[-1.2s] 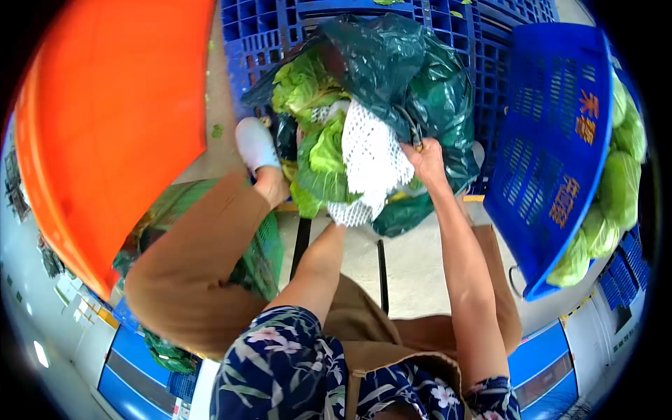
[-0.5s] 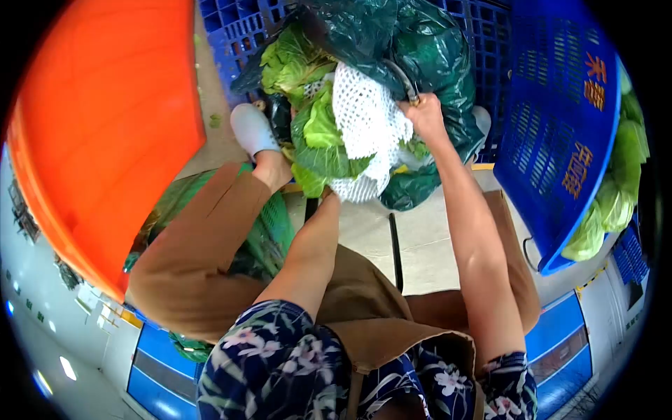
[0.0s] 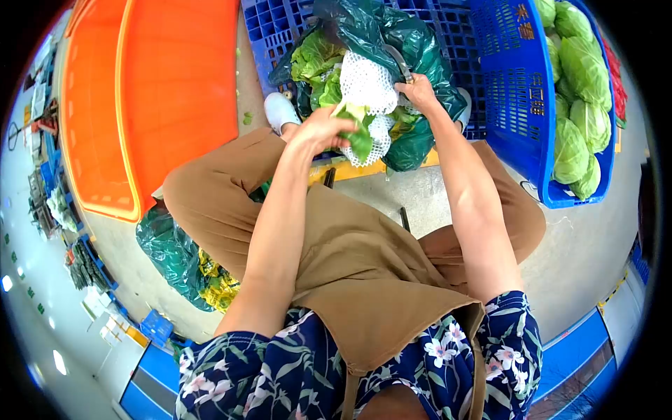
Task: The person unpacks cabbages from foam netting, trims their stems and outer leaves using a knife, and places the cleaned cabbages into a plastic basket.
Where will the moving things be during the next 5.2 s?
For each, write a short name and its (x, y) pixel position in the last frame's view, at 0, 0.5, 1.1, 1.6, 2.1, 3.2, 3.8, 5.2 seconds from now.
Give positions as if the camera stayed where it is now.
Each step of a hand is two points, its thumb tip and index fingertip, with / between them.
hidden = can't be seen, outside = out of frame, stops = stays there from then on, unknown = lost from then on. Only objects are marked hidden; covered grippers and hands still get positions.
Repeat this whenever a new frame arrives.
small curved knife: (401, 65) (470, 52) hidden hidden hidden (449, 36) (356, 123) hidden
loose green cabbage leaf: (355, 128) (368, 96) (368, 96) (368, 96) (368, 96) (368, 96) hidden hidden
left hand: (358, 127)/(354, 116) (358, 187)/(357, 188) (348, 152)/(343, 151) (362, 162)/(359, 163) (367, 177)/(365, 178) (324, 132)/(333, 142) (326, 98)/(339, 92) unknown
right hand: (396, 86)/(402, 85) (447, 66)/(452, 63) (400, 157)/(399, 158) (397, 153)/(396, 155) (400, 157)/(399, 160) (451, 50)/(460, 32) (349, 143)/(349, 124) unknown

